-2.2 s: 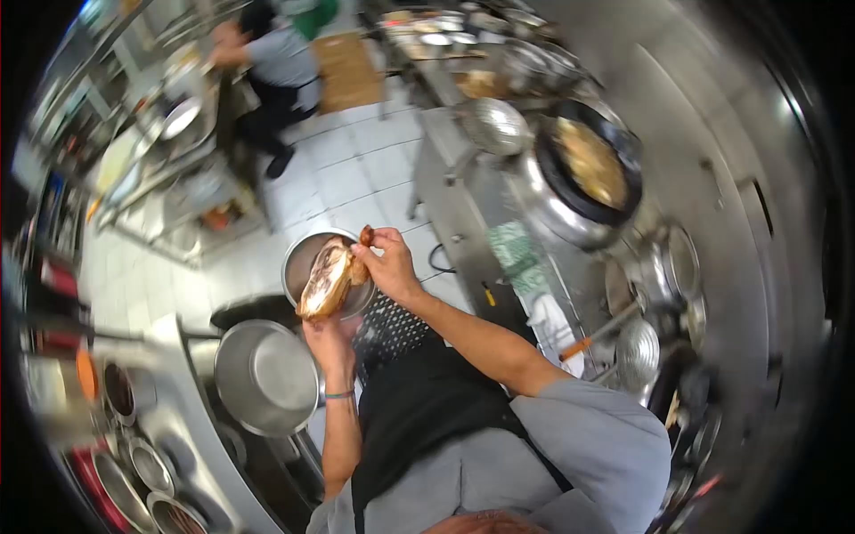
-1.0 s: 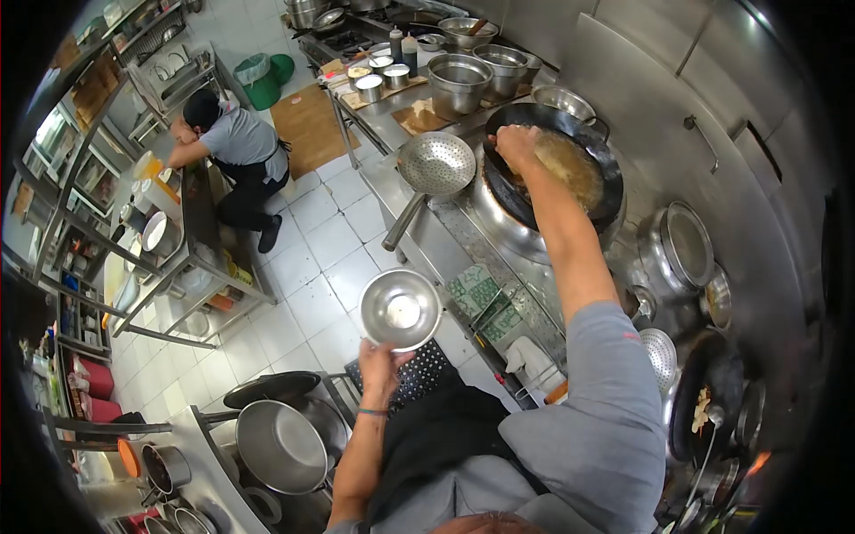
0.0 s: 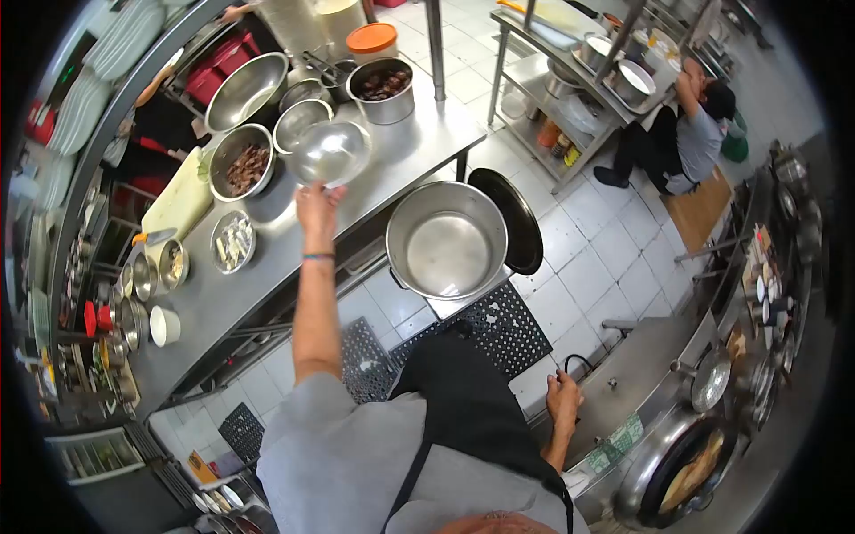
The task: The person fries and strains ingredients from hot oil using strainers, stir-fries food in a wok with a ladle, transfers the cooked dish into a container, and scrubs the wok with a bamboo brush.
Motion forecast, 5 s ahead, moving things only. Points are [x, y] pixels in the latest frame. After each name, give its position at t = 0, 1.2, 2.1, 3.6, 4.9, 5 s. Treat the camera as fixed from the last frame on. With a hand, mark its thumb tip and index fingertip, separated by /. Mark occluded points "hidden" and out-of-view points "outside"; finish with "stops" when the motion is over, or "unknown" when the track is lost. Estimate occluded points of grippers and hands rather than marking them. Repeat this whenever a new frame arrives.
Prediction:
left hand: [322, 178]/[322, 181] [592, 415]/[598, 405] [521, 485]/[522, 485] [367, 531]/[360, 526] outside outside
right hand: [551, 378]/[559, 372] outside outside outside outside outside

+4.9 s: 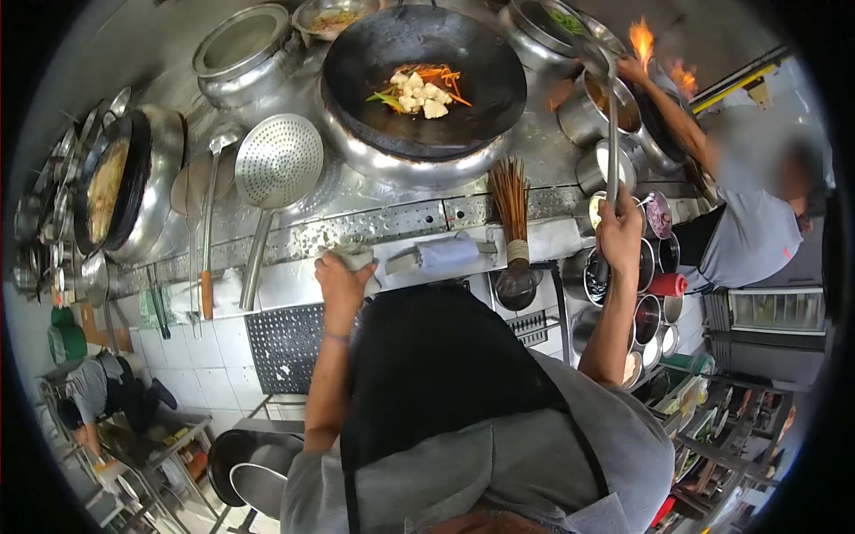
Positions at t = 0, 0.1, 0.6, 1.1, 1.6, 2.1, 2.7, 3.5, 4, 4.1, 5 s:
long steel ladle with dark wooden handle: [613, 140] [587, 140] [522, 131] [531, 165] [529, 170] [504, 139] [523, 169] [537, 188] [640, 392] [626, 402] [628, 412]
black two-handled wok: [423, 77] [423, 77] [423, 77] [423, 77] [420, 100] [427, 110] [432, 96] [432, 106] [428, 104] [428, 103] [432, 97]
small white cloth: [353, 258] [354, 263] [325, 260] [407, 158] [422, 142] [428, 190] [438, 151] [416, 204] [386, 191] [383, 190] [394, 176]
stir-fry of meat and vegetable pieces: [421, 92] [421, 92] [421, 92] [421, 92] [421, 92] [423, 102] [425, 105] [422, 123] [415, 117] stops
left hand: [369, 266]/[333, 255] [372, 272]/[339, 260] [319, 251]/[346, 228] [384, 143]/[416, 144] [428, 131]/[436, 135] [433, 178]/[438, 180] [437, 143]/[452, 143] [426, 186]/[427, 192] [407, 177]/[414, 183] [404, 175]/[411, 183] [410, 159]/[415, 168]
right hand: [603, 199]/[614, 180] [589, 214]/[596, 187] [531, 201]/[536, 182] [544, 233]/[550, 210] [557, 225]/[552, 191] [532, 186]/[528, 154] [580, 219]/[568, 184] [525, 259]/[535, 232] [580, 418]/[593, 406] [576, 418]/[588, 410] [592, 435]/[586, 437]

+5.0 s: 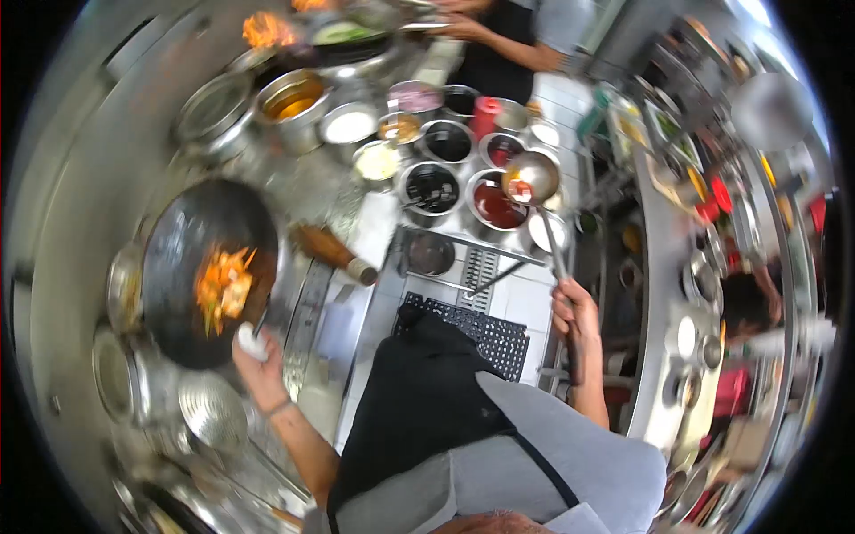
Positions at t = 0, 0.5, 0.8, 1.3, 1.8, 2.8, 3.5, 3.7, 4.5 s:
long steel ladle with dark wooden handle: [552, 243] [324, 227] [216, 227] [240, 245] [264, 260] [220, 256] [224, 256] [226, 245] [304, 238]
black two-handled wok: [210, 272] [185, 283] [187, 282] [189, 280] [195, 305] [204, 303] [200, 304] [191, 296] [246, 245]
small white cloth: [251, 342] [242, 303] [241, 299] [244, 297] [260, 317] [292, 342] [282, 344] [235, 321] [301, 342]
stir-fry of meat and vegetable pieces: [224, 286] [197, 288] [201, 288] [213, 286] [201, 315] [152, 282] [156, 282] [191, 303] [237, 252]
left hand: [238, 329]/[245, 329] [227, 297]/[233, 291] [227, 294]/[231, 289] [229, 288]/[232, 286] [247, 310]/[252, 304] [277, 330]/[282, 331] [264, 332]/[268, 330] [225, 315]/[231, 311] [295, 330]/[298, 334]
right hand: [565, 281]/[563, 288] [390, 261]/[375, 251] [243, 234]/[243, 231] [299, 216]/[270, 214] [340, 223]/[306, 217] [286, 245]/[260, 233] [288, 244]/[261, 233] [267, 267]/[266, 260] [311, 234]/[319, 238]

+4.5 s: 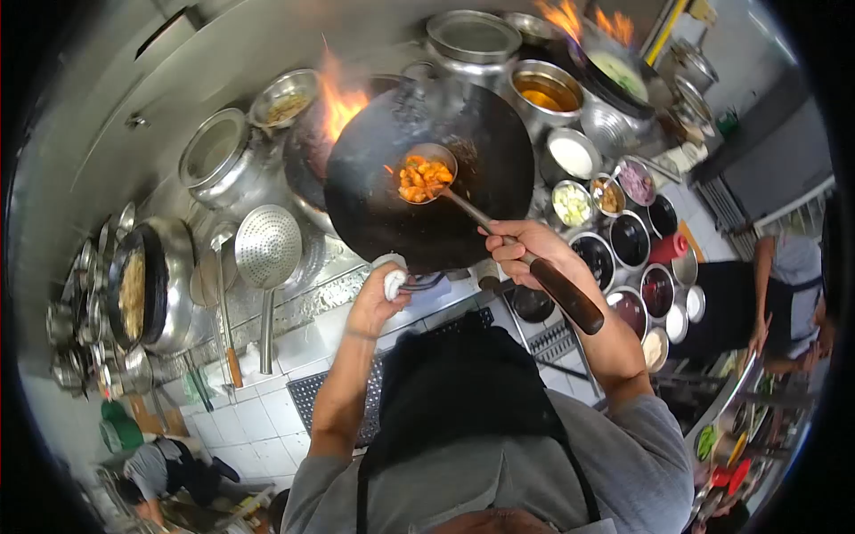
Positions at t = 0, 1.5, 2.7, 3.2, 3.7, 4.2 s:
long steel ladle with dark wooden handle: [484, 220] outside outside outside [517, 509] [494, 517]
black two-handled wok: [429, 174] outside [545, 525] [552, 512] [543, 505] [521, 494]
small white cloth: [394, 279] [470, 495] [468, 488] [485, 482] [479, 486] [468, 471]
stir-fry of meat and vegetable pieces: [423, 178] outside outside stops
left hand: [399, 266]/[398, 271] [475, 499]/[473, 499] [478, 491]/[473, 494] [495, 486]/[492, 486] [487, 487]/[485, 489] [475, 473]/[473, 472]
right hand: [492, 222]/[495, 232] outside outside outside [501, 511]/[502, 507] [470, 529]/[473, 524]

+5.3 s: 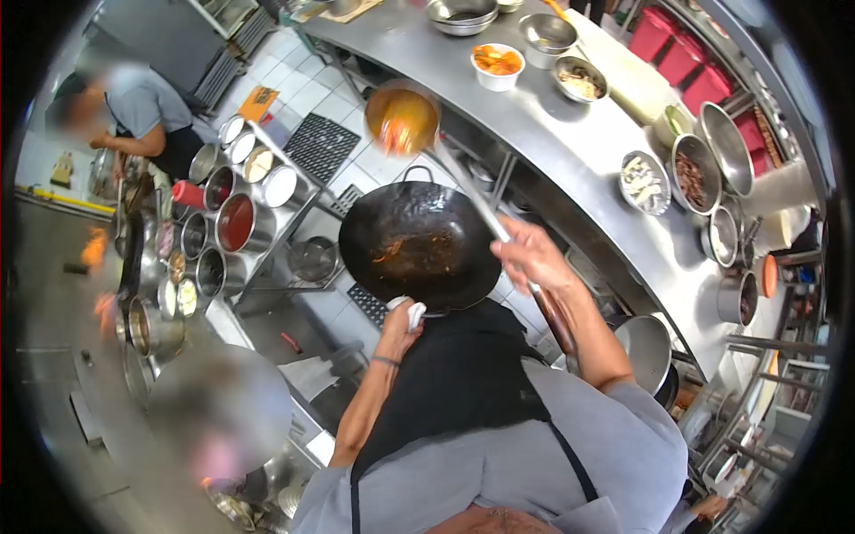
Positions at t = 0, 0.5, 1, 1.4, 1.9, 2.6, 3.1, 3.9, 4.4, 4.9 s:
long steel ladle with dark wooden handle: [470, 194] [533, 106] [534, 108] [438, 133] [221, 382] [206, 420] [202, 419] outside [216, 525] [181, 463]
black two-handled wok: [419, 247] [415, 243] [344, 252] [238, 335] [218, 448] stops
small white cloth: [412, 312] [406, 322] [353, 371] [285, 447] [231, 451] [305, 442] [312, 447] stops
left hand: [412, 300]/[415, 304] [406, 309]/[408, 313] [352, 358]/[355, 364] [276, 439]/[281, 438] [226, 454]/[225, 448] [312, 432]/[307, 454] [140, 511]/[127, 497] outside outside outside
right hand: [495, 250]/[482, 228] [545, 143]/[548, 118] [533, 134]/[528, 126] [463, 180]/[446, 156] [250, 392]/[245, 379] [208, 412]/[215, 415] [215, 397]/[217, 399] outside [196, 517]/[215, 522] [173, 439]/[176, 439]

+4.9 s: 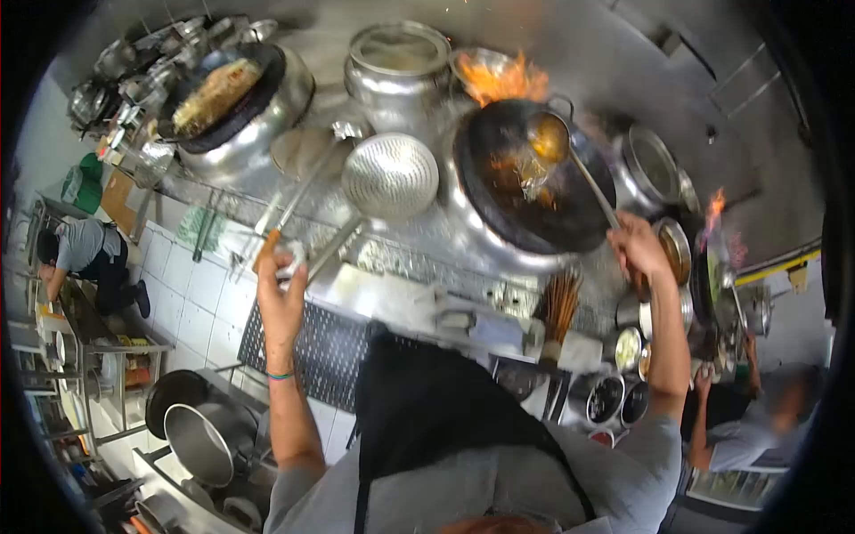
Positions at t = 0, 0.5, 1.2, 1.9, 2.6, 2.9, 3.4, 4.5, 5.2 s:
long steel ladle with dark wooden handle: [590, 184] [440, 57] [521, 85] [571, 227] [529, 227] [521, 225] [530, 225] [489, 204] [544, 223]
bamboo wok brush: [558, 315] [558, 315] [558, 315] [561, 311] [537, 190] [538, 187] [559, 185] [535, 176] [602, 249]
left hand: [303, 265]/[291, 255] [347, 302]/[333, 287] [337, 272]/[335, 261] [570, 223]/[586, 244] [518, 227]/[535, 240] [508, 227]/[523, 238] [515, 227]/[531, 238] [435, 238]/[441, 219] [516, 266]/[517, 243]
right hand: [612, 232]/[607, 225] [438, 78]/[441, 79] [553, 86]/[536, 91] [578, 299]/[590, 300] [575, 223]/[580, 205] [583, 218]/[584, 211] [584, 222]/[585, 210] [575, 235]/[585, 212] [605, 289]/[610, 285]

